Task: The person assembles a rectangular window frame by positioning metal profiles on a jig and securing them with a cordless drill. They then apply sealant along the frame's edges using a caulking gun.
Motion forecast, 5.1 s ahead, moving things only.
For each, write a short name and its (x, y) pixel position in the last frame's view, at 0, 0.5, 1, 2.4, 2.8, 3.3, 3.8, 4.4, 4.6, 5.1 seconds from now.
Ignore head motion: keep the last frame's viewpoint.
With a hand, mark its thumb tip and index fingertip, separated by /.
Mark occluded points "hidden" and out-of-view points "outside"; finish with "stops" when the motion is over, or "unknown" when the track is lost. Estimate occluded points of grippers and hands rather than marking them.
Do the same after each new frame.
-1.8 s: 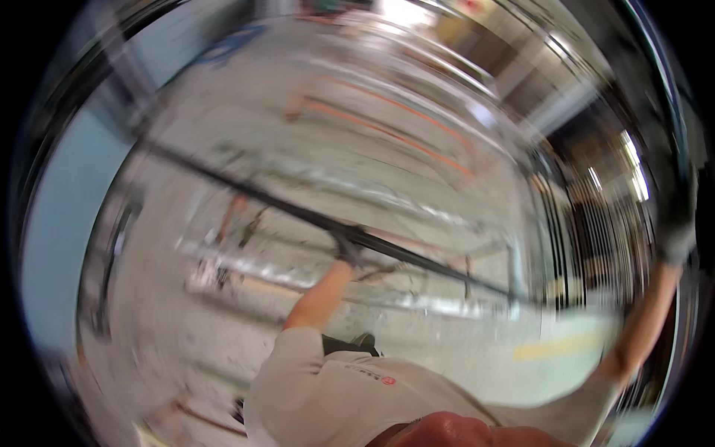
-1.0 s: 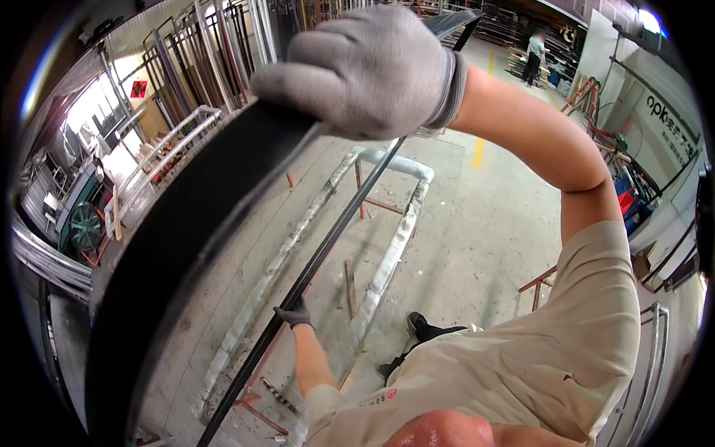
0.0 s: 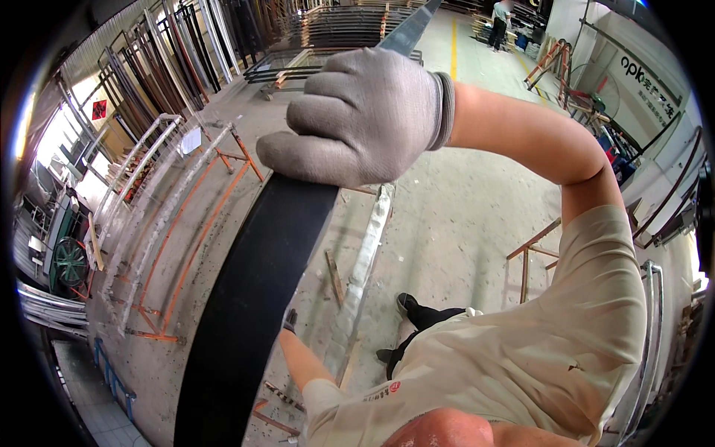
black-framed glass panel: (313, 212) (326, 251) (409, 332) (374, 352) (357, 361) (309, 361) (295, 354) (296, 349) (299, 352) (317, 302)
left hand: (269, 307)/(281, 306) (300, 355)/(306, 349) (392, 411)/(389, 400) (462, 425)/(465, 407) (453, 417)/(462, 403) (413, 412)/(422, 404) (392, 404)/(401, 396) (385, 408)/(392, 400) (384, 409)/(391, 401) (398, 410)/(405, 402)
right hand: (304, 147)/(272, 142) (388, 215)/(378, 208) (525, 315)/(513, 319) (306, 263)/(289, 251) (281, 259)/(277, 254) (242, 221)/(238, 216) (241, 218)/(239, 212) (234, 236)/(231, 231) (237, 240)/(233, 236) (256, 250)/(252, 245)

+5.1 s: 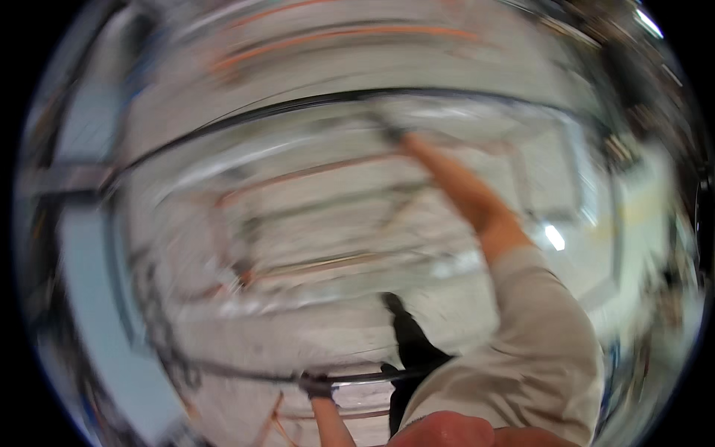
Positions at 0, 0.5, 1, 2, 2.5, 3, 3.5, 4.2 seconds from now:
black-framed glass panel: (363, 229) (410, 223) (423, 208) (168, 253) stops
blue cordless drill: (317, 390) (317, 390) (317, 390) (317, 390) (317, 390) (317, 390) (313, 387) (277, 396)
left hand: (293, 371)/(307, 376) (267, 371)/(279, 369) (272, 357)/(280, 355) (335, 423)/(337, 421) (339, 436)/(344, 435) (299, 420)/(305, 419) (314, 393)/(310, 395) (279, 409)/(276, 408)
right hand: (378, 115)/(379, 106) (535, 312)/(537, 325) (514, 293)/(514, 291) (405, 349)/(407, 345) (299, 377)/(299, 372) (269, 393)/(267, 387) (271, 392)/(268, 390) (267, 400)/(261, 393)

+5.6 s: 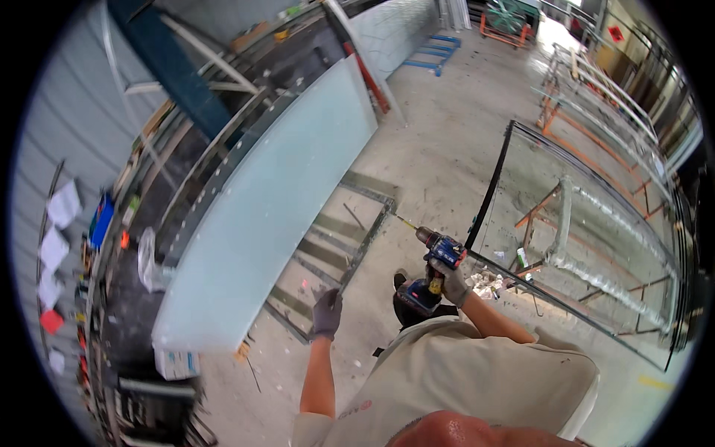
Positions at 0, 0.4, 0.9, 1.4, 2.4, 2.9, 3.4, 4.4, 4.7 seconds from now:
black-framed glass panel: (603, 246) (603, 246) (603, 246) (603, 246) (603, 246) (608, 220) (605, 223) (607, 233) (600, 210)
blue cordless drill: (433, 268) (448, 205) (487, 183) (504, 175) (478, 151) (459, 134) (444, 157) (440, 141) (469, 127)
left hand: (340, 295)/(338, 292) (323, 303)/(320, 307) (356, 176)/(355, 180) (433, 131)/(432, 133) (511, 147)/(506, 152) (513, 146)/(507, 152) (517, 147)/(512, 151) (517, 162)/(508, 160) (516, 151)/(510, 145)
right hand: (432, 262)/(428, 259) (451, 184)/(452, 185) (496, 154)/(496, 157) (517, 150)/(516, 151) (500, 120)/(504, 124) (481, 103)/(485, 107) (462, 123)/(467, 128) (453, 119)/(458, 125) (486, 110)/(488, 114)

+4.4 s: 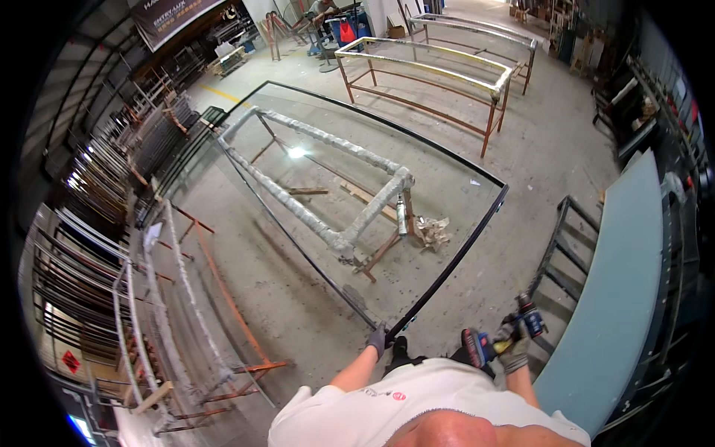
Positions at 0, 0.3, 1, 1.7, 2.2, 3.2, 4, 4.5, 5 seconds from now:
black-framed glass panel: (324, 179) (326, 194) (340, 185) stops
blue cordless drill: (508, 333) (457, 351) (411, 383) (400, 374) (398, 369) (400, 372) (398, 365) (395, 376) (397, 383)
left hand: (380, 321)/(390, 330) (386, 326)/(390, 337) (363, 320)/(371, 326) (367, 322)/(374, 325) (366, 322)/(371, 327) (373, 322)/(380, 332) (369, 323)/(378, 331) (369, 322)/(378, 328) (371, 322)/(376, 336)
right hand: (522, 320)/(511, 316) (463, 343)/(456, 343) (406, 381)/(403, 382) (396, 373)/(391, 369) (396, 373)/(391, 368) (398, 380)/(395, 373) (396, 370)/(393, 366) (394, 383)/(393, 376) (399, 388)/(400, 382)

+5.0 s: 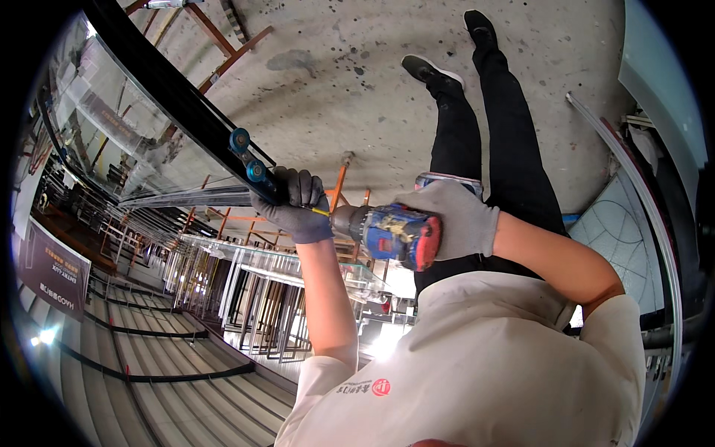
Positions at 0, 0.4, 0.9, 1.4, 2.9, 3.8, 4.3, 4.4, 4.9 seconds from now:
blue cordless drill: (397, 229) (379, 199) (371, 187) (377, 198) hidden hidden hidden hidden hidden
left hand: (251, 186)/(284, 186) (251, 191)/(277, 173) (253, 193)/(278, 173) (251, 187)/(285, 171) (96, 48)/(111, 31) unknown
right hand: (407, 239)/(403, 216) (384, 233)/(371, 205) (369, 218)/(359, 199) (385, 216)/(364, 200) unknown

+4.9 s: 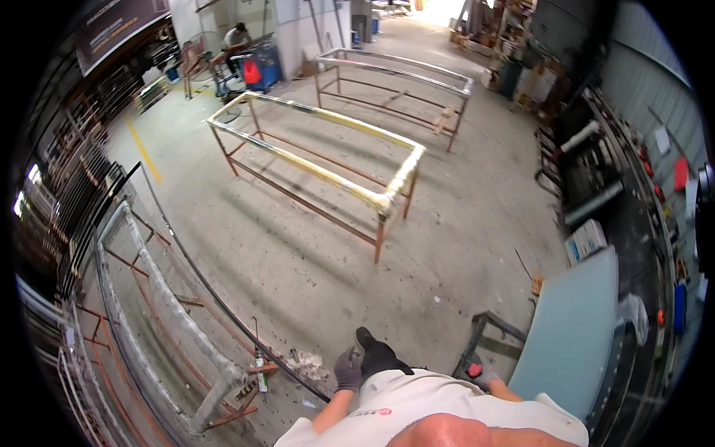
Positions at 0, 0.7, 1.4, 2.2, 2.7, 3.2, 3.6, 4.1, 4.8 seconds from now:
blue cordless drill: (474, 370) (377, 255) (269, 174) (222, 141) (198, 128) (190, 124) (169, 130) (130, 160) (99, 194)
left hand: (355, 355)/(354, 347) (292, 288)/(291, 292) (218, 230)/(221, 236) (173, 170)/(175, 171) (164, 144)/(166, 145) (145, 156)/(147, 158) (134, 160)/(135, 161) (115, 187)/(117, 188) (101, 209)/(104, 213)
right hand: (469, 382)/(475, 376) (379, 263)/(385, 260) (269, 179)/(273, 178) (220, 143)/(224, 143) (197, 130)/(203, 130) (190, 124)/(194, 123) (171, 130)/(173, 128) (130, 161)/(131, 162) (100, 192)/(99, 197)

